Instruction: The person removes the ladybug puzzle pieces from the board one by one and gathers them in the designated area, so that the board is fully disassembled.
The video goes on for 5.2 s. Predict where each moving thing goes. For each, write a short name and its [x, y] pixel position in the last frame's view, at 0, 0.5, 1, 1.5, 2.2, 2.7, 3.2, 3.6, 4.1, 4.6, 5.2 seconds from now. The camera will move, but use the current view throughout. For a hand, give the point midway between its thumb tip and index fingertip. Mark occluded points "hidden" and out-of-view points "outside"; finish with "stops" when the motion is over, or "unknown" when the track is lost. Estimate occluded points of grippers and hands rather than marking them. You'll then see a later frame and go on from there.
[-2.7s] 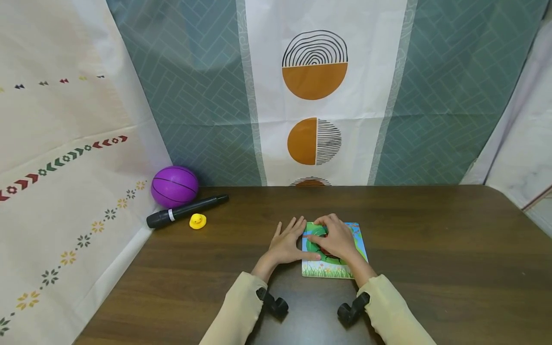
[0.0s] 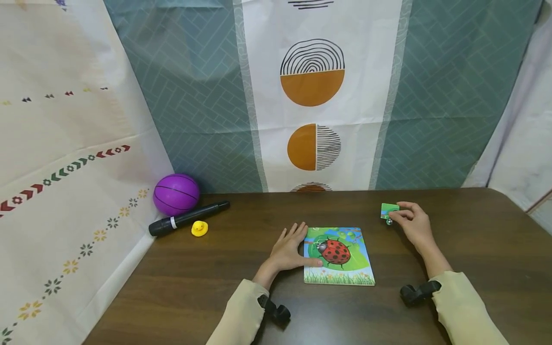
green corner puzzle piece: [390, 211] [383, 217] stops
right hand: [392, 207] [384, 213] [383, 218] [372, 215] [319, 240] [317, 242] [318, 241] [322, 240] [326, 238] [327, 237] [328, 230]

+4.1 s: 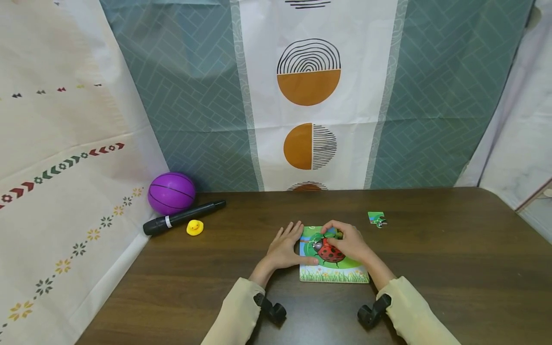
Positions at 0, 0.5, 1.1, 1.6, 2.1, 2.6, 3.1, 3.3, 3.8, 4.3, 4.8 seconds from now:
blue-green edge puzzle piece: [330, 233] [331, 231] [331, 227] [361, 221] [398, 215] [402, 218] stops
right hand: [322, 237] [323, 236] [324, 229] [357, 220] [394, 209] [402, 212] [399, 212] [397, 214] [398, 213] [390, 214] [354, 227]

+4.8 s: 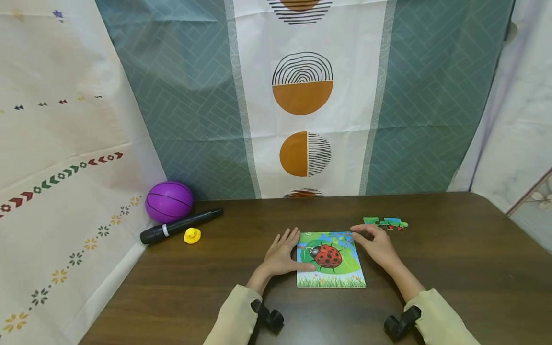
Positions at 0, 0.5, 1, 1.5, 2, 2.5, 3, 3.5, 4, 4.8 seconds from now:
blue corner puzzle piece: [343, 239] [343, 239] [344, 240] [344, 241] [344, 240] [343, 239] [347, 233] [374, 226] [424, 224] [417, 226]
right hand: [350, 232] [335, 249] [333, 249] [333, 249] [335, 245] [338, 241] [341, 234] [374, 222] [422, 221] [420, 223]

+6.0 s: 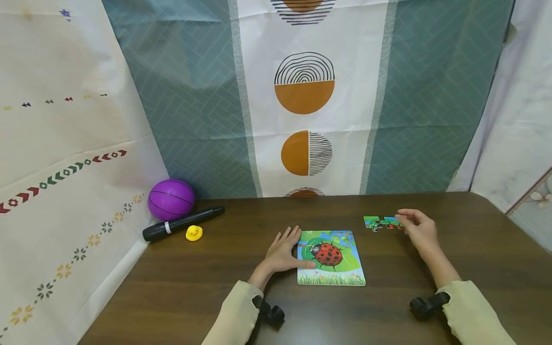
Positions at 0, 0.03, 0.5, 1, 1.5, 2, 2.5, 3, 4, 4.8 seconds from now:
ladybug head puzzle piece: [308, 253] [308, 253] [308, 253] [308, 253] [308, 253] [309, 253] [309, 250] [310, 250] [314, 242] [363, 236]
right hand: [394, 215] [388, 215] [323, 238] [316, 250] [312, 254] [311, 255] [313, 251] [315, 249] [320, 240] [365, 229]

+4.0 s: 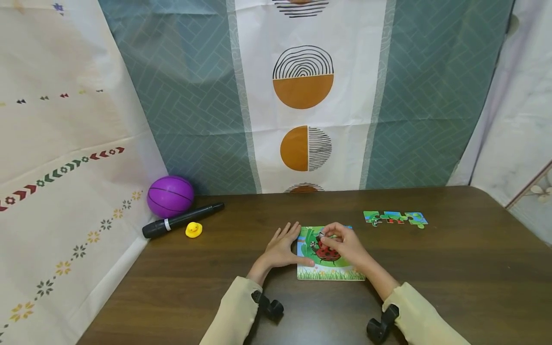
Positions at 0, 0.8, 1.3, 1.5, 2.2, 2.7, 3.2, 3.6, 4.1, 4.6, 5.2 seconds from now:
ladybug head puzzle piece: [314, 238] [362, 231] [377, 230] stops
right hand: [320, 236] [365, 225] [379, 225] [380, 224] [381, 228] [380, 230] [382, 226] [341, 236] [328, 249] stops

